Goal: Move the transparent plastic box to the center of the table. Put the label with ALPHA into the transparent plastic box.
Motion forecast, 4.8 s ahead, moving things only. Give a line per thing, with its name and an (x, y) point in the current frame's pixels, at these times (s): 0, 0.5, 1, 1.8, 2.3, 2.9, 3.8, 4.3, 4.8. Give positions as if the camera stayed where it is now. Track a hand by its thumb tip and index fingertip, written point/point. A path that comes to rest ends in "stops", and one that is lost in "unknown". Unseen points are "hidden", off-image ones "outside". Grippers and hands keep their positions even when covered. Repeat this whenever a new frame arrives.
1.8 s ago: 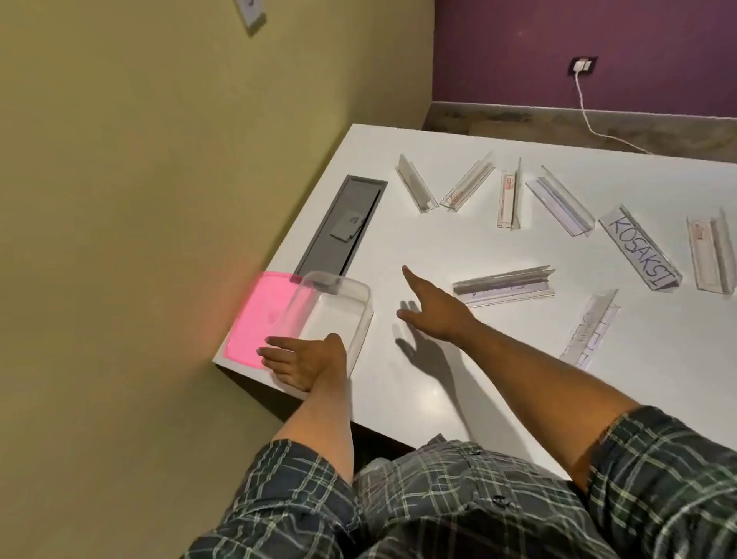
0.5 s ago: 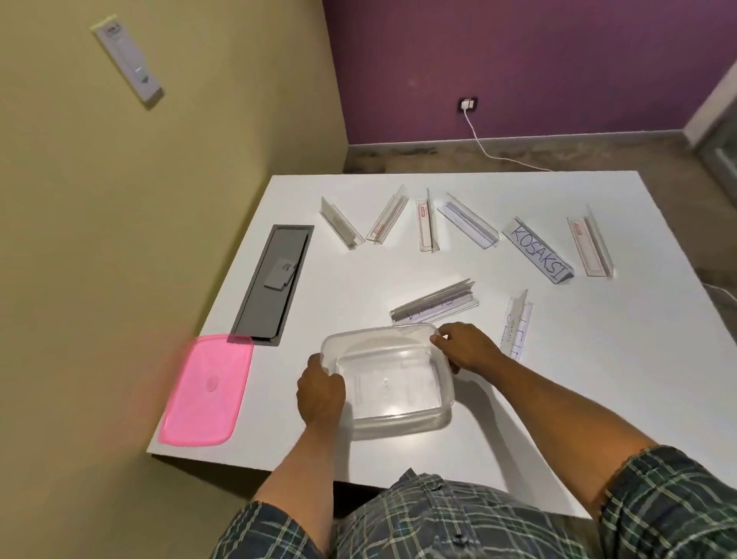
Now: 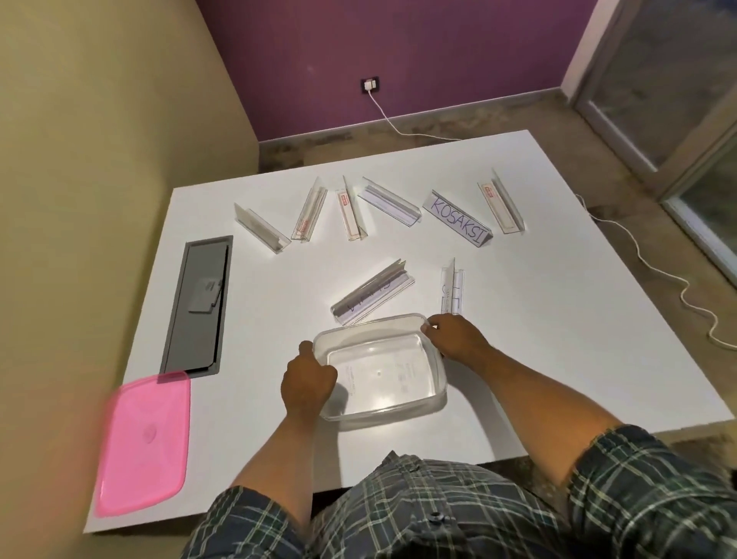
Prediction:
ALPHA label holder: (451, 290) (451, 290) (451, 302) (449, 292) (456, 277) (389, 253) (376, 326) (379, 349) (380, 360)
left hand: (320, 373)/(316, 353) (325, 369)/(315, 344) (395, 309)/(399, 305) (449, 321)/(445, 317) (425, 277)/(426, 244) (399, 286)/(377, 271) (336, 360)/(345, 334) (334, 375)/(352, 356) (337, 369)/(338, 361)
right hand: (426, 325)/(429, 337) (427, 325)/(429, 345) (462, 300)/(453, 304) (455, 304)/(455, 308) (477, 275)/(473, 280) (401, 255)/(396, 255) (409, 335)/(401, 302) (419, 350)/(411, 327) (420, 340)/(415, 335)

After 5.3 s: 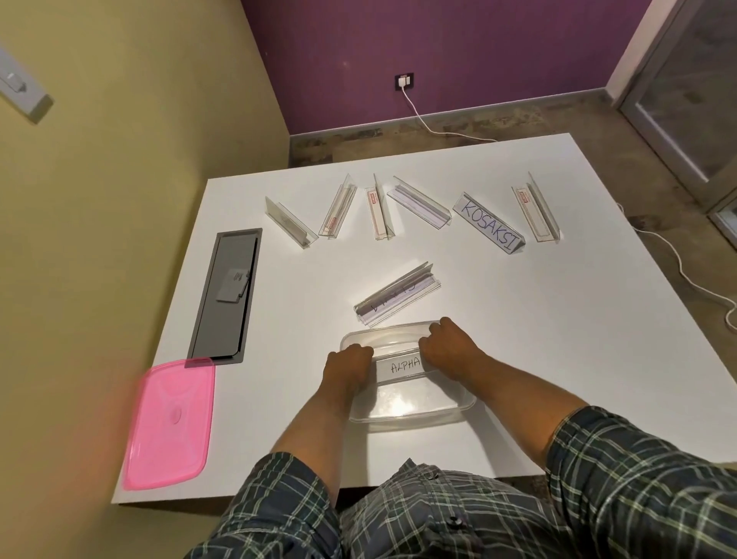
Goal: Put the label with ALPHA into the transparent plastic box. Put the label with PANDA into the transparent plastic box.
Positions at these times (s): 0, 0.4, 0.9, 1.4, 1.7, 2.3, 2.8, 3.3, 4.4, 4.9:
PANDA label holder: (394, 287) (394, 287) (394, 287) (394, 287) (394, 287) (399, 281) (397, 279) (399, 257) (395, 301) (408, 365)
left hand: (361, 367)/(365, 360) (359, 370)/(362, 357) (367, 367)/(364, 361) (366, 311)/(358, 323) (362, 306)/(359, 307) (368, 308)/(365, 295) (375, 308)/(353, 284) (386, 294)/(373, 259) (384, 312)/(379, 322) (407, 369)/(394, 371)
right hand: (448, 350)/(443, 355) (445, 345)/(438, 347) (435, 344)/(435, 351) (419, 308)/(435, 308) (434, 271)/(452, 273) (444, 272)/(440, 271) (433, 266)/(436, 271) (437, 248)/(442, 257) (427, 263)/(433, 258) (434, 386)/(420, 356)

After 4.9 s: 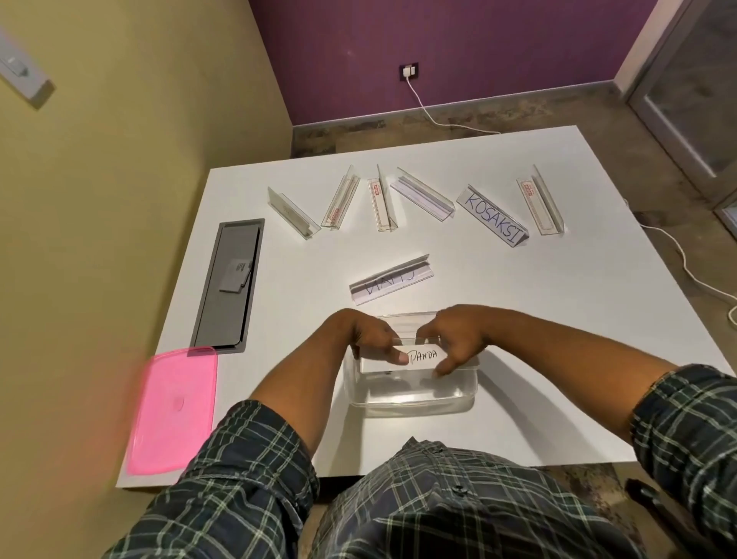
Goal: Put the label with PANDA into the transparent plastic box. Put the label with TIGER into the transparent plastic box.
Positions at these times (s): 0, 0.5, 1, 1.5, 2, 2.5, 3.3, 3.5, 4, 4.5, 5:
PANDA label holder: (409, 356) (408, 380) (406, 385) stops
TIGER label holder: (391, 280) (391, 280) (391, 280) (391, 280) (391, 280) (391, 273) (392, 272) (393, 274) (388, 253) (400, 291) (399, 324)
left hand: (408, 360)/(396, 361) (378, 373)/(376, 367) (369, 376)/(371, 365) (365, 370)/(369, 365) (400, 348)/(385, 351) (355, 283)/(342, 260) (364, 277)/(361, 289) (363, 277)/(361, 285) (344, 274)/(347, 258) (354, 296)/(360, 285) (348, 335)/(356, 318)
right hand: (435, 377)/(422, 347) (432, 383)/(425, 364) (436, 377)/(424, 363) (448, 378)/(439, 366) (425, 367)/(435, 359) (427, 245)/(434, 249) (421, 251)/(423, 262) (426, 250)/(428, 260) (426, 251)/(440, 231) (445, 308)/(434, 278) (449, 342)/(441, 305)

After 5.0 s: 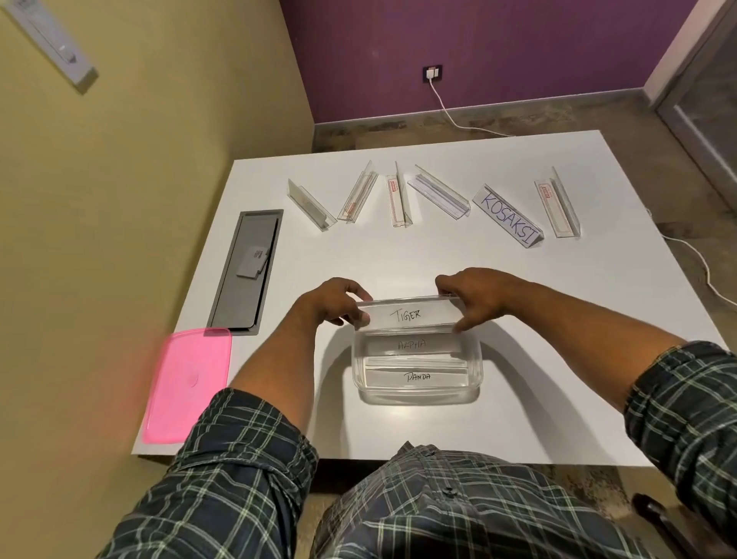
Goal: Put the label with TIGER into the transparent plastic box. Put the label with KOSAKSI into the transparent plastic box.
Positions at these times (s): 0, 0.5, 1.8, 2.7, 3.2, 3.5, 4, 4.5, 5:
TIGER label holder: (409, 313) (412, 333) (414, 340) stops
KOSAKSI label holder: (508, 216) (508, 216) (508, 216) (508, 216) (514, 217) (510, 219) (506, 223) (487, 223) (421, 254)
left hand: (359, 322)/(367, 306) (367, 341)/(365, 325) (400, 324)/(389, 328) (471, 227)/(466, 219) (503, 207)/(486, 181) (498, 209)/(484, 176) (497, 201)/(493, 192) (498, 196)/(480, 179) (433, 231)/(421, 228)
right hand: (457, 334)/(451, 298) (456, 346)/(438, 312) (438, 326)/(445, 325) (536, 238)/(552, 237) (534, 241)/(541, 232) (539, 245)/(535, 234) (534, 244)/(534, 244) (507, 241)/(513, 236) (446, 235)/(447, 224)

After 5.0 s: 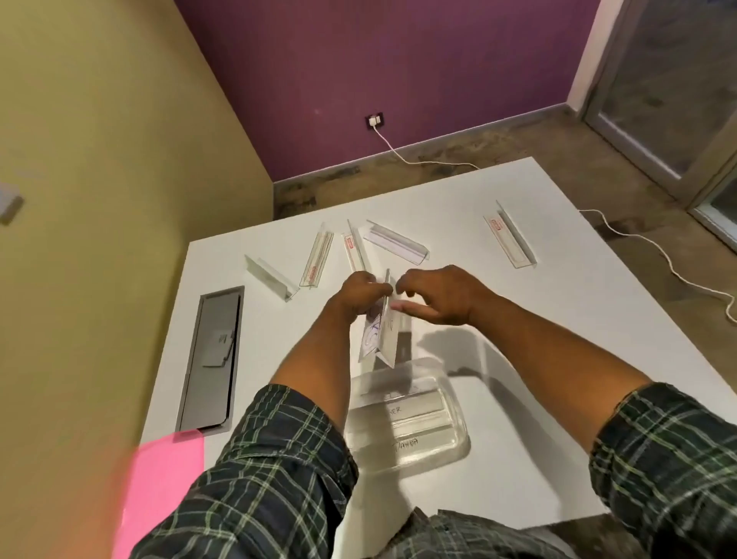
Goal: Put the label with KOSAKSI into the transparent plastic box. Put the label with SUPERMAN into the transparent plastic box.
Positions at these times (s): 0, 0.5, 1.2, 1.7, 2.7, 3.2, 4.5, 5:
KOSAKSI label holder: (381, 322) (378, 375) (399, 415) (401, 430) (405, 437) stops
SUPERMAN label holder: (509, 236) (509, 236) (509, 236) (509, 236) (509, 236) (509, 236) (510, 233) (472, 234)
left hand: (388, 295)/(377, 292) (385, 373)/(390, 343) (367, 431)/(373, 418) (367, 452)/(363, 430) (360, 418)/(355, 418) (381, 337)/(375, 346) (514, 273)/(514, 262) (488, 235)/(489, 254)
right hand: (397, 306)/(398, 292) (404, 390)/(388, 354) (443, 426)/(430, 395) (444, 436)/(425, 404) (428, 407)/(437, 401) (447, 322)/(443, 321) (515, 282)/(527, 258) (487, 271)/(493, 245)

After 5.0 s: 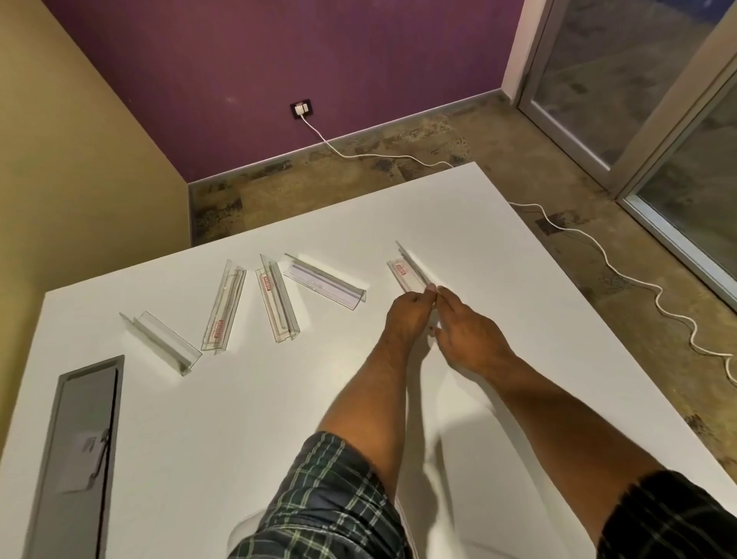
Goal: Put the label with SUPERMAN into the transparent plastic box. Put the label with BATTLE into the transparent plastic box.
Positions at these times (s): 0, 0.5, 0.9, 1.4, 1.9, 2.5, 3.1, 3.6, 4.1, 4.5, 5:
SUPERMAN label holder: (412, 274) (376, 334) (344, 425) (305, 536) outside outside outside outside hidden hidden hidden
label holder with pale purple paper: (325, 282) (325, 282) (325, 282) (325, 282) (325, 282) (325, 282) (325, 282) (325, 282) (325, 282) (313, 279) (315, 307)
left hand: (432, 283)/(435, 303) (365, 361)/(377, 361) (307, 435)/(308, 439) (253, 514)/(262, 514) outside outside outside (268, 370)/(274, 378) (329, 314)/(322, 303) (330, 287)/(331, 295) (309, 334)/(319, 325)
right hand: (434, 327)/(439, 292) (405, 396)/(387, 370) (394, 427)/(365, 373) (361, 532)/(341, 480) outside/(350, 544) outside/(361, 540) outside/(347, 541) (358, 360)/(351, 353) (362, 331)/(358, 299) (356, 323)/(347, 292) (343, 358)/(324, 354)

